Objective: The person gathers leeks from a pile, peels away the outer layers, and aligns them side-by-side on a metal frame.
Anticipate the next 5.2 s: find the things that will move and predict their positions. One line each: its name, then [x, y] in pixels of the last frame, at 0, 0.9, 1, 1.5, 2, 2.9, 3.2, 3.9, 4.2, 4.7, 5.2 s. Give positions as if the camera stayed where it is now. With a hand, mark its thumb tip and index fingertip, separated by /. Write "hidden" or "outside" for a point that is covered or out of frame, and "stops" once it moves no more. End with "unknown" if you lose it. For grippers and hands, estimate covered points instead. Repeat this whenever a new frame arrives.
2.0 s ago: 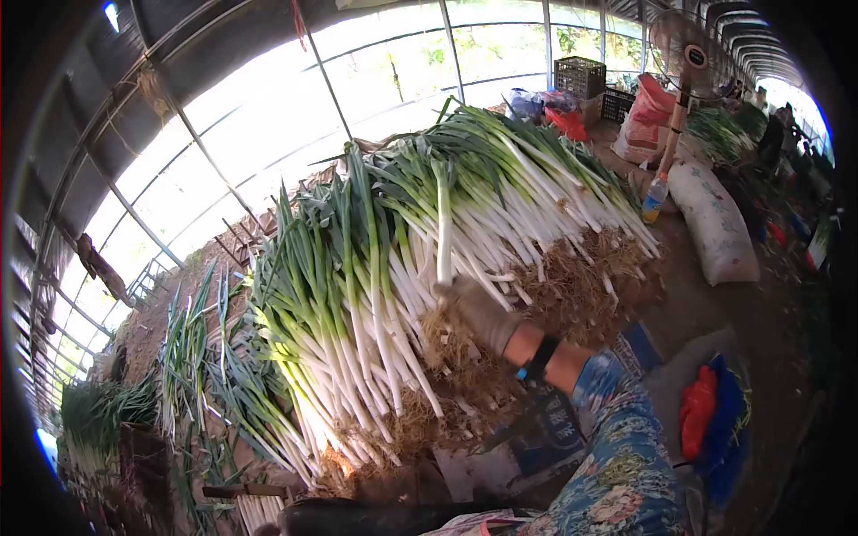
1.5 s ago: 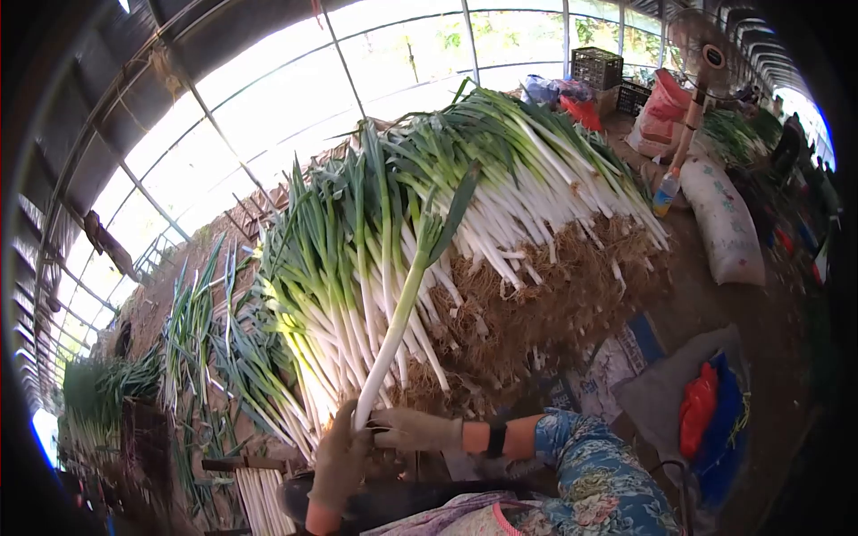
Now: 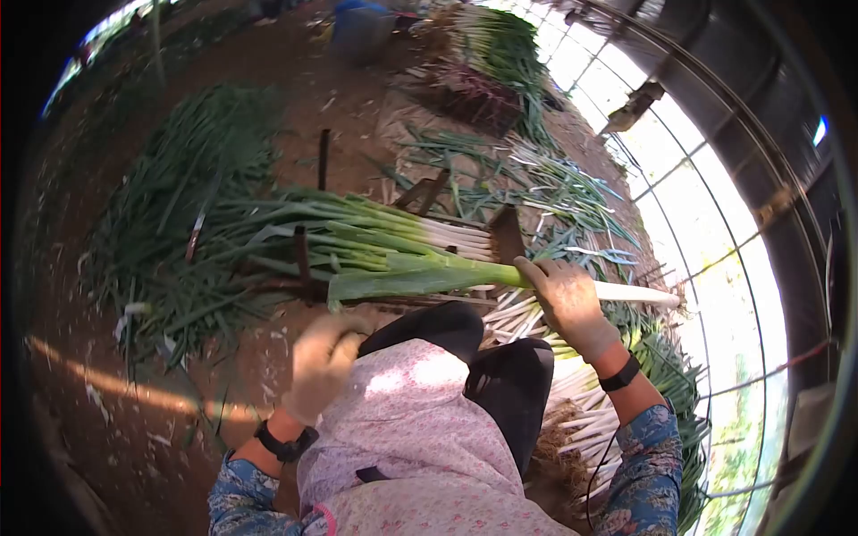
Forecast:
leek with long white stalk: [499, 275] [446, 279] [421, 286] [434, 316] [456, 272] [433, 198] [419, 212] [423, 212] stops
left hand: [354, 339]/[359, 325] [198, 301]/[178, 279] [308, 331]/[280, 276] [313, 331]/[314, 291] [389, 261]/[399, 239] [404, 221]/[405, 204] [406, 218]/[406, 210] [411, 221]/[411, 215] [411, 220]/[413, 210] [411, 224]/[415, 210] [409, 229]/[415, 211]
right hand: [544, 290]/[522, 260] [483, 290]/[459, 264] [452, 295]/[428, 271] [442, 329]/[423, 308] [432, 285]/[426, 249] [435, 206]/[438, 192] [425, 220]/[423, 209] [427, 220]/[430, 210] [437, 220]/[439, 209] [439, 224]/[438, 214] [440, 221]/[444, 218]

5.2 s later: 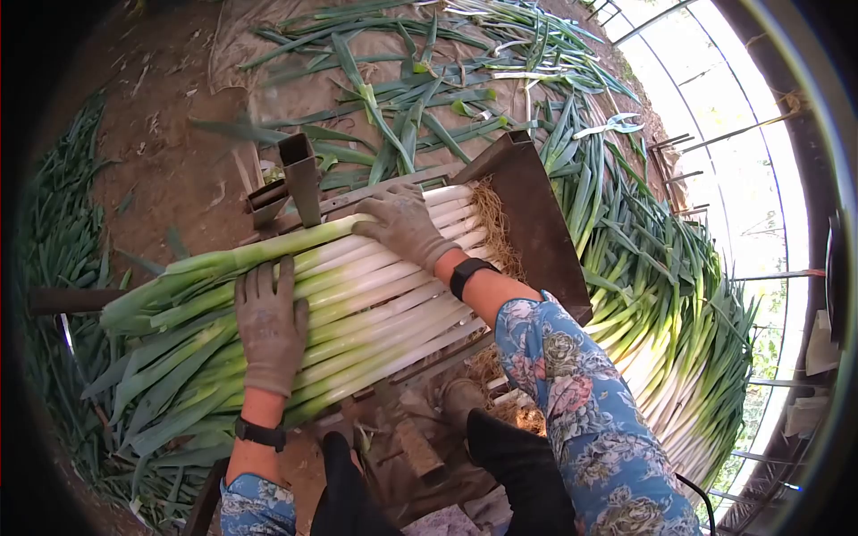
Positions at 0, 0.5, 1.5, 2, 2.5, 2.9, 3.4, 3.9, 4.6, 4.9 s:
leek with long white stalk: [322, 233] [301, 241] [325, 236] [342, 234] [342, 234] [342, 234] [342, 234] [342, 234] hidden hidden
leek with long white stalk: hidden hidden hidden [542, 202] [542, 202] [542, 202] [540, 200] [601, 230] [680, 425] [673, 465]
left hand: [298, 304]/[287, 258] [290, 312]/[280, 268] [291, 264]/[277, 242] [289, 266]/[275, 239] [302, 339]/[285, 308] [482, 419]/[468, 394] [490, 407]/[468, 400] [480, 412]/[473, 402] [673, 494]/[661, 474] [670, 479]/[665, 479]
right hand: [357, 228]/[363, 213] [366, 228]/[361, 212] [389, 219]/[390, 197] [379, 243]/[382, 217] [587, 420]/[574, 414] [566, 343]/[559, 340] [508, 273]/[502, 267] [609, 292]/[601, 275] [674, 480]/[662, 486] [661, 535]/[656, 531]

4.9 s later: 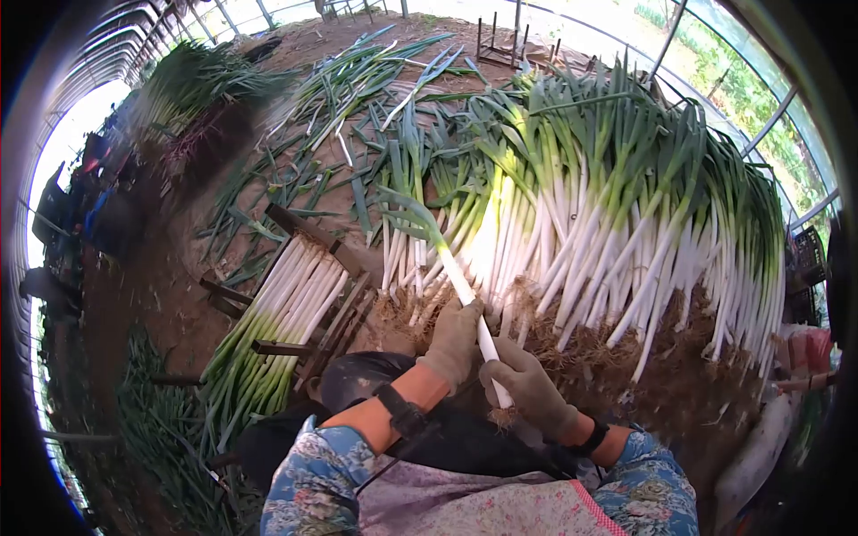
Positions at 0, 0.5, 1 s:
leek with long white stalk: [459, 281] [470, 314] [472, 304]
left hand: [478, 297]/[482, 301] [430, 222]/[444, 240] [446, 220]/[464, 240]
right hand: [489, 367]/[478, 364] [542, 430]/[525, 408] [510, 354]/[488, 370]

